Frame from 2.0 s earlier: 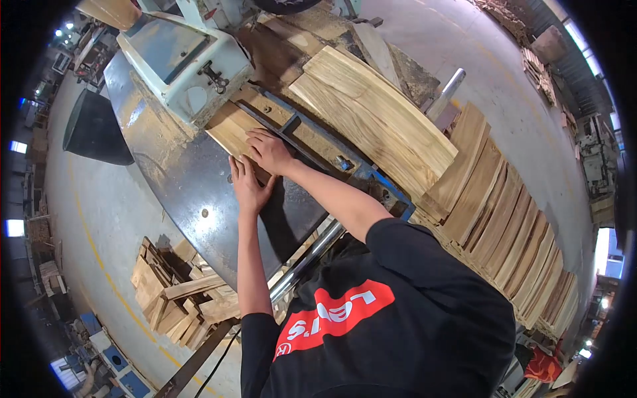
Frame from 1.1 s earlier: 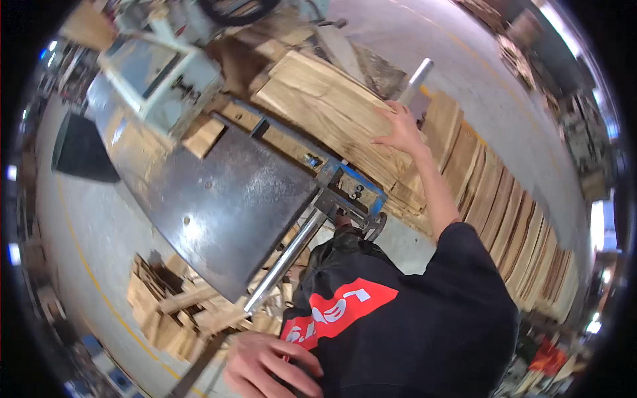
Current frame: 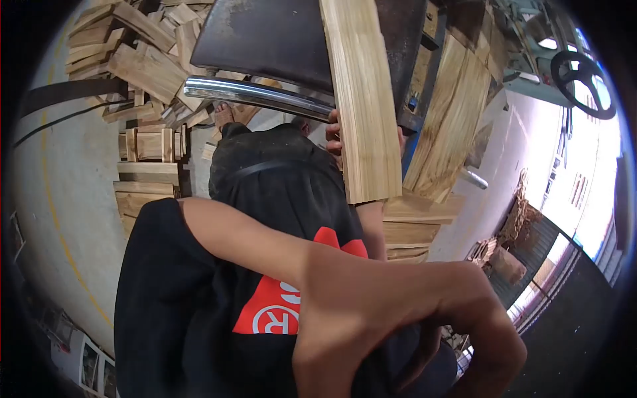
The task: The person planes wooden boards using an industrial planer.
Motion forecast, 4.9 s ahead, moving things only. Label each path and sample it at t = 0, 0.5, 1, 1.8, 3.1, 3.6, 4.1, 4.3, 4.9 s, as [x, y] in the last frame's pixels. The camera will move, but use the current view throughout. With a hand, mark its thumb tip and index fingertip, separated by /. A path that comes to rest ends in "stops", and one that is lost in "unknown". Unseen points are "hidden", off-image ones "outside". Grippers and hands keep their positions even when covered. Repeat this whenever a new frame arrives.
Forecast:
pale narrow straight board: [360, 95] [355, 88] [334, 75] [127, 35] [168, 5] stops
wide streaky-grained board: [450, 119] [450, 119] [450, 119] [452, 108] [284, 47] [134, 49] [164, 51] stops
wide board with a round knot: hidden hidden hidden hidden [474, 141] [443, 122] [446, 118] [443, 120] [487, 127]
right hand: [402, 125]/[345, 101] [414, 129]/[353, 99] [381, 109]/[359, 90] [424, 157]/[459, 161] [314, 123]/[359, 80] [446, 184]/[449, 190] [447, 188]/[450, 187] [445, 188]/[447, 186] [456, 191]/[471, 185]

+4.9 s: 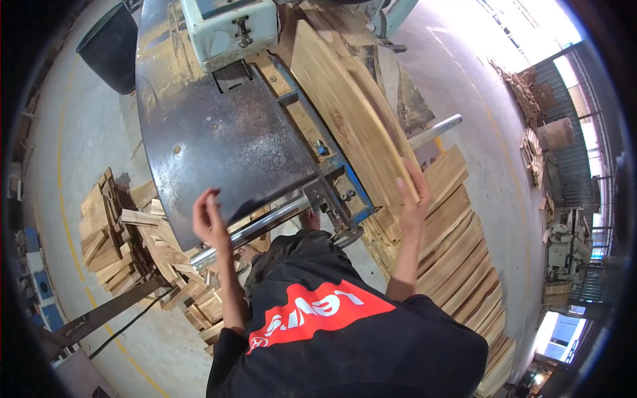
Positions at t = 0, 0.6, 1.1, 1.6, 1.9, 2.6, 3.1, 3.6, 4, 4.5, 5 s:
wide board with a round knot: [353, 117] [304, 166] [254, 165] [255, 158] [255, 152] [238, 100] [233, 83] [228, 64] [228, 64] [228, 64] hidden
narrow curved wavy-edged board: hidden [382, 120] [382, 120] [382, 120] [382, 120] [382, 120] [382, 120] [382, 120] [373, 111] [330, 158] [248, 186]
left hand: [210, 198]/[210, 189] [267, 185]/[271, 177] [289, 249]/[242, 198] [283, 237]/[246, 209] [280, 230]/[246, 201] [248, 171]/[216, 145] [228, 140]/[200, 124] [228, 137]/[195, 124] [228, 141]/[205, 127] [261, 184]/[295, 165] [216, 181]/[254, 156]
right hand: [395, 179]/[404, 160] [286, 247]/[280, 216] [314, 212]/[312, 197] [319, 193]/[309, 192] [309, 197]/[304, 210] [271, 144]/[269, 156] [254, 115]/[251, 123] [338, 121]/[355, 110] [379, 180]/[404, 152] [388, 188]/[325, 178] [305, 220]/[303, 195]

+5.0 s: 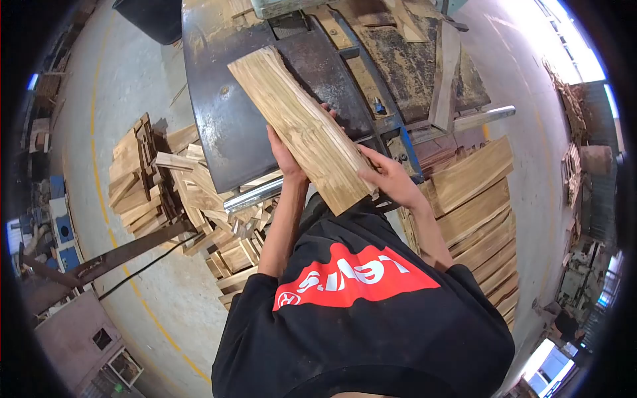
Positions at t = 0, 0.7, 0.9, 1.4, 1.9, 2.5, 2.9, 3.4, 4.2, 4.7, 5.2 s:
narrow curved wavy-edged board: [302, 129] [322, 102] [330, 93] [324, 69] [322, 48] [299, 38] [273, 21] [273, 21] hidden hidden hidden
left hand: [267, 121]/[311, 100] [334, 135]/[312, 113] [339, 128]/[318, 104] [325, 93]/[306, 76] [309, 56]/[289, 43] [272, 62]/[262, 56] [266, 93]/[259, 87] [268, 101]/[262, 95] [267, 111]/[264, 106] [273, 120]/[269, 115] [270, 117]/[268, 112]
right hand: [357, 173]/[357, 149] [361, 171]/[356, 180] [361, 166]/[355, 174] [345, 130]/[335, 145] [320, 89]/[315, 96] [300, 66]/[299, 64] [290, 64]/[292, 74] [287, 68]/[291, 77] [294, 70]/[295, 78] stops

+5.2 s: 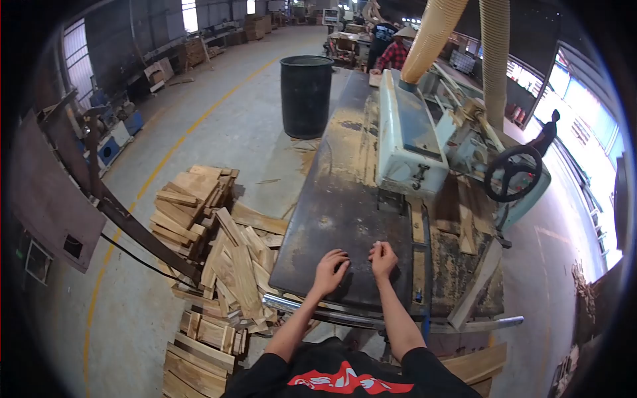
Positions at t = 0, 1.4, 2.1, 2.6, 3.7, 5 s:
stack of wooden boards: hidden hidden [194, 372] [194, 372] [185, 371] [207, 365]
wide golden board with swirled grain: hidden hidden [192, 377] [192, 377] [185, 376] [205, 368]
left hand: [347, 263]/[347, 258] [273, 274]/[267, 262] [270, 375]/[275, 379] outside outside/[236, 393] outside/[234, 395]
right hand: [378, 241]/[374, 245] [379, 242]/[376, 245] [376, 235]/[378, 239] [376, 234]/[373, 239] [159, 352]/[163, 342] [186, 344]/[189, 327]

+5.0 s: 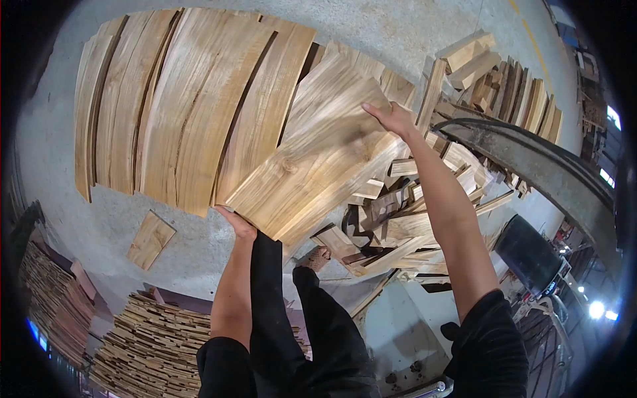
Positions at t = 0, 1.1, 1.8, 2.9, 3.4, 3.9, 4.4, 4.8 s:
stack of wooden boards: [314, 171] [360, 210] [421, 395] outside outside outside stops
wide golden board with swirled grain: [307, 167] [352, 203] [408, 381] outside outside outside outside outside
left hand: [211, 205]/[231, 188] [255, 205]/[258, 203] [398, 303]/[383, 280] outside outside outside outside outside
right hand: [363, 107]/[392, 105] [408, 177]/[397, 177] outside/[422, 390] outside outside outside outside outside

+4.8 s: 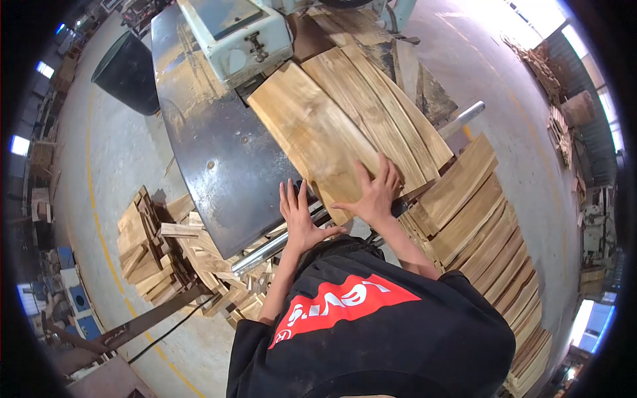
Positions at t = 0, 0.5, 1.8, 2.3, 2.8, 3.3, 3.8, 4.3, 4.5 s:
wide golden board with swirled grain: [318, 137] [285, 153] [241, 100] [226, 100] stops
narrow board with striped grain: [353, 99] [353, 99] [353, 99] [354, 113] [333, 131] [284, 178] [283, 158] [280, 130] [273, 120]
left hand: [343, 229]/[303, 181] [320, 229]/[286, 193] [270, 181]/[244, 167] [263, 189]/[246, 179] [262, 190]/[248, 182] [258, 190]/[248, 181] [260, 191]/[250, 182] stops
right hand: [337, 204]/[358, 159] [310, 218]/[310, 195] [251, 116]/[257, 110] [349, 155]/[370, 122] [341, 171]/[360, 141] [294, 219]/[307, 178] [303, 208]/[309, 178] [293, 185]/[304, 157] [281, 169]/[293, 141]

